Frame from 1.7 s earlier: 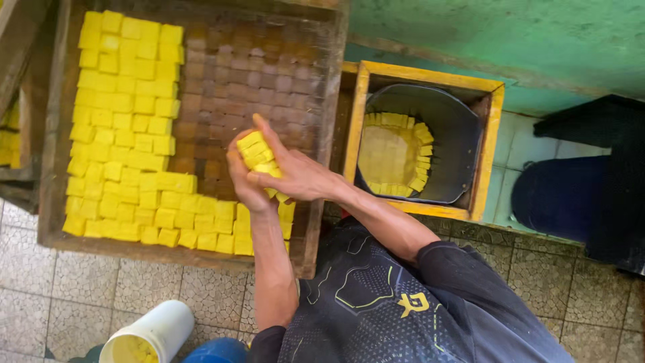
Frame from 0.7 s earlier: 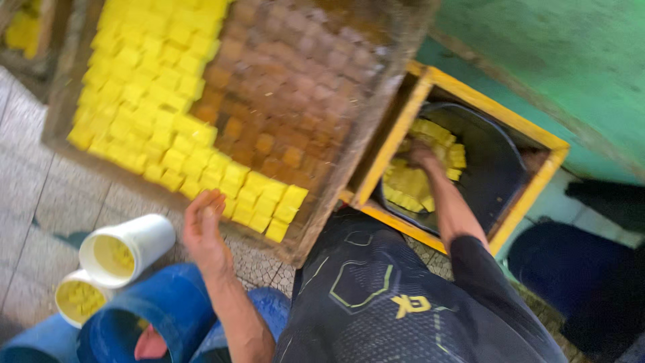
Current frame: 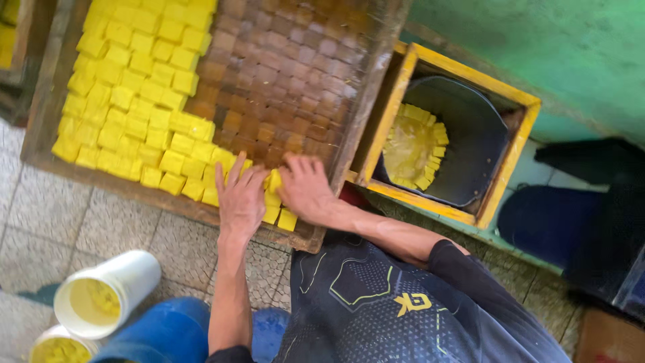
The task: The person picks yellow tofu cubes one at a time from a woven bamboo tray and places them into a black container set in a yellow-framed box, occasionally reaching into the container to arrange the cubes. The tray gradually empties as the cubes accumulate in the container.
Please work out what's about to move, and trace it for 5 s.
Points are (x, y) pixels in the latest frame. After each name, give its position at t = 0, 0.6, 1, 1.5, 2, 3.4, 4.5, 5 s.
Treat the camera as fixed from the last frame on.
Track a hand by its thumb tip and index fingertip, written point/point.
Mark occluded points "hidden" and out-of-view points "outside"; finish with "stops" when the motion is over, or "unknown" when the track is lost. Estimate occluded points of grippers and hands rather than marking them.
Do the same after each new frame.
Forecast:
small bunch of yellow tofu cubes: (275, 182) (414, 113) (405, 109) hidden hidden hidden hidden hidden
stack of yellow tofu cubes: hidden (261, 180) (276, 178) (274, 174) (254, 179) (283, 142) (243, 148) (190, 122)
left hand: (259, 184)/(265, 170) (259, 185)/(251, 176) (273, 186)/(265, 176) (272, 181)/(264, 170) (253, 188)/(236, 175) (266, 146)/(273, 136) (221, 145)/(225, 135) (154, 143)/(167, 120)
right hand: (281, 191)/(281, 169) (398, 121)/(406, 104) (389, 120)/(390, 111) (391, 120)/(389, 109) (424, 53)/(418, 54) (298, 147)/(302, 127) outside (183, 90)/(162, 50)

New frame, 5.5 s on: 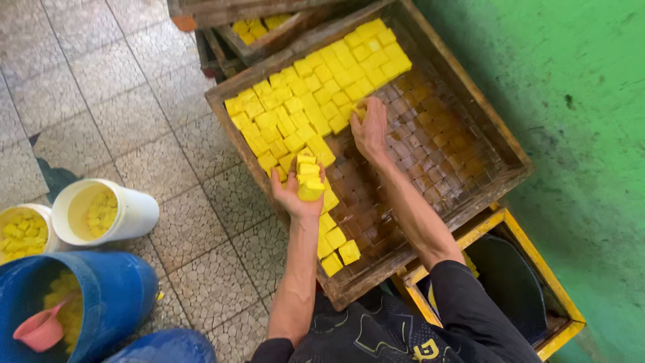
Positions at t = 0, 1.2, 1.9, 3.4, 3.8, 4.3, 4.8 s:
stack of yellow tofu cubes: (309, 178) (438, 288) hidden hidden hidden hidden hidden
small bunch of yellow tofu cubes: hidden (343, 131) (343, 131) (453, 278) (438, 291) hidden hidden
left hand: (270, 169)/(297, 156) (363, 221)/(369, 213) (323, 221)/(319, 207) (307, 230)/(308, 224) (303, 226)/(304, 221) (320, 226)/(320, 218) (306, 200)/(305, 191)
right hand: (350, 114)/(358, 107) (426, 282)/(433, 281) (389, 144)/(389, 140) (441, 273)/(453, 269) (429, 283)/(434, 281) (489, 236)/(484, 231) (402, 64)/(415, 59)

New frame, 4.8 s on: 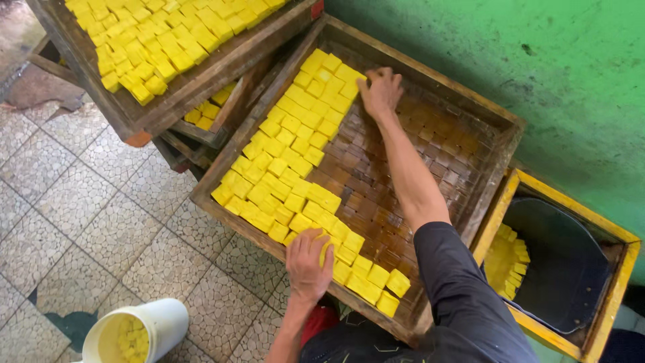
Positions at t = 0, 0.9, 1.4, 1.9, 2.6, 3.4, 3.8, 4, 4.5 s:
stack of yellow tofu cubes: (358, 83) (296, 201) (301, 224) (301, 209) (279, 191) (368, 210) (501, 264) (479, 269) hidden
left hand: (331, 245)/(326, 237) (287, 189)/(290, 182) (287, 214)/(298, 207) (286, 204)/(296, 193) (261, 184)/(270, 174) (351, 195)/(358, 178) (309, 251)/(307, 241) (304, 272)/(302, 262) (313, 268)/(311, 261)
right hand: (355, 74)/(365, 64) (306, 199)/(295, 171) (326, 127)/(333, 117) (314, 143)/(323, 125) (332, 149)/(342, 120) (360, 214)/(365, 186) (496, 255)/(505, 245) (470, 263)/(490, 250) (507, 214)/(511, 212)

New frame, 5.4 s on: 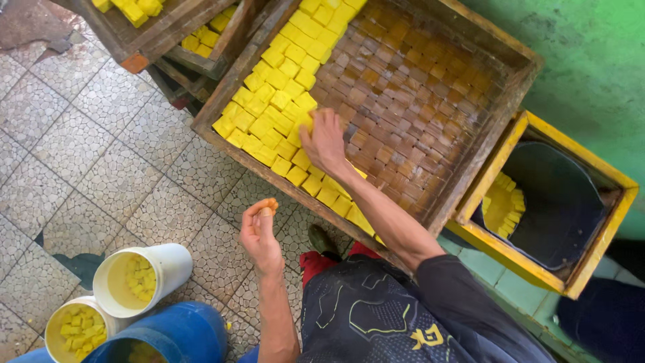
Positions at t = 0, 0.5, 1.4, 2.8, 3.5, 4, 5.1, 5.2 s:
bunch of yellow tofu cubes: (303, 128) (492, 162) hidden hidden hidden hidden hidden hidden
stack of yellow tofu cubes: hidden hidden hidden (298, 146) (307, 171) (293, 160) (505, 214) (495, 224)
left hand: (266, 211)/(267, 203) (332, 204)/(331, 197) (338, 201)/(336, 193) (285, 134)/(289, 128) (287, 167)/(301, 158) (273, 159)/(281, 149) (341, 187)/(333, 172) (328, 192)/(321, 181)
right hand: (299, 131)/(313, 116) (507, 172)/(481, 155) (510, 121)/(508, 115) (298, 93)/(289, 69) (303, 49)/(314, 39) (287, 95)/(294, 68) (505, 207)/(521, 199) (490, 217)/(513, 206)

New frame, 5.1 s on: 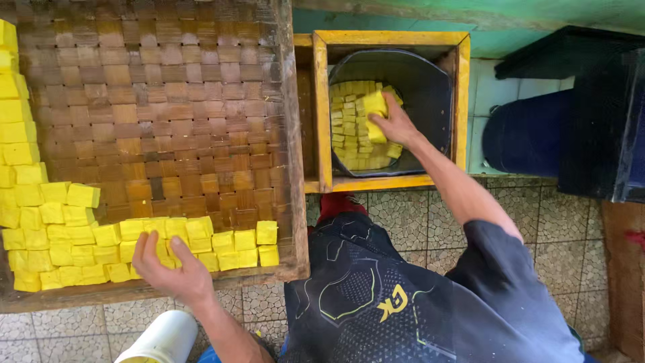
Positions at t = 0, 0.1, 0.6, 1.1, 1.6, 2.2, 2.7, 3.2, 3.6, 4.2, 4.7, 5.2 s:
small bunch of yellow tofu cubes: (256, 236) (256, 236) (256, 236) (238, 230) (215, 259) (379, 98) hidden hidden hidden hidden hidden hidden
bunch of yellow tofu cubes: (83, 196) (83, 196) (83, 196) (83, 196) (83, 196) (83, 196) (83, 196) (83, 196) (58, 171) (289, 104) (389, 135) hidden
left hand: (176, 236)/(155, 231) (175, 244)/(157, 241) (178, 231)/(165, 227) (189, 235)/(174, 227) (181, 247)/(168, 240) (171, 249)/(164, 245) (173, 246)/(166, 242) (155, 253)/(146, 250) (143, 307)/(136, 303) (174, 255)/(165, 251) (167, 257)/(161, 253) (117, 261)/(106, 256)
right hand: (369, 111)/(381, 90) (371, 121)/(385, 95) (355, 88)/(358, 81) (260, 229)/(255, 212) (231, 258)/(222, 238) (373, 107)/(373, 88) (368, 80)/(366, 71) (85, 147)/(96, 139) (85, 165)/(84, 138) (305, 107)/(302, 60) (371, 133)/(374, 107) (300, 50)/(299, 29)

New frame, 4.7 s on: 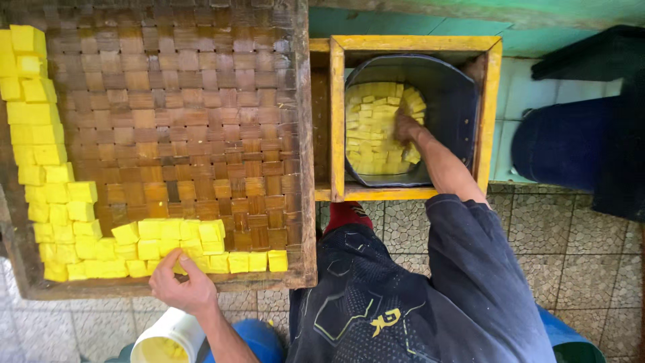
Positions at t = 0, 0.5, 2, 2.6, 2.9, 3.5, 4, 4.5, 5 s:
stack of yellow tofu cubes: hidden hidden (93, 179) (78, 207) (82, 191) (187, 172) (363, 149) hidden hidden
left hand: (184, 256)/(179, 252) (139, 257)/(129, 252) (67, 176)/(82, 162) (50, 208)/(63, 189) (62, 198)/(64, 182) (125, 164)/(179, 121) (210, 203)/(211, 187) (152, 236)/(164, 220) (129, 236)/(132, 226)
right hand: (390, 138)/(395, 110) (316, 62)/(316, 40) outside (23, 35)/(24, 13) (38, 89)/(21, 58) (188, 210)/(174, 155) (355, 127)/(355, 150) (379, 83)/(379, 98) (55, 85)/(46, 68)

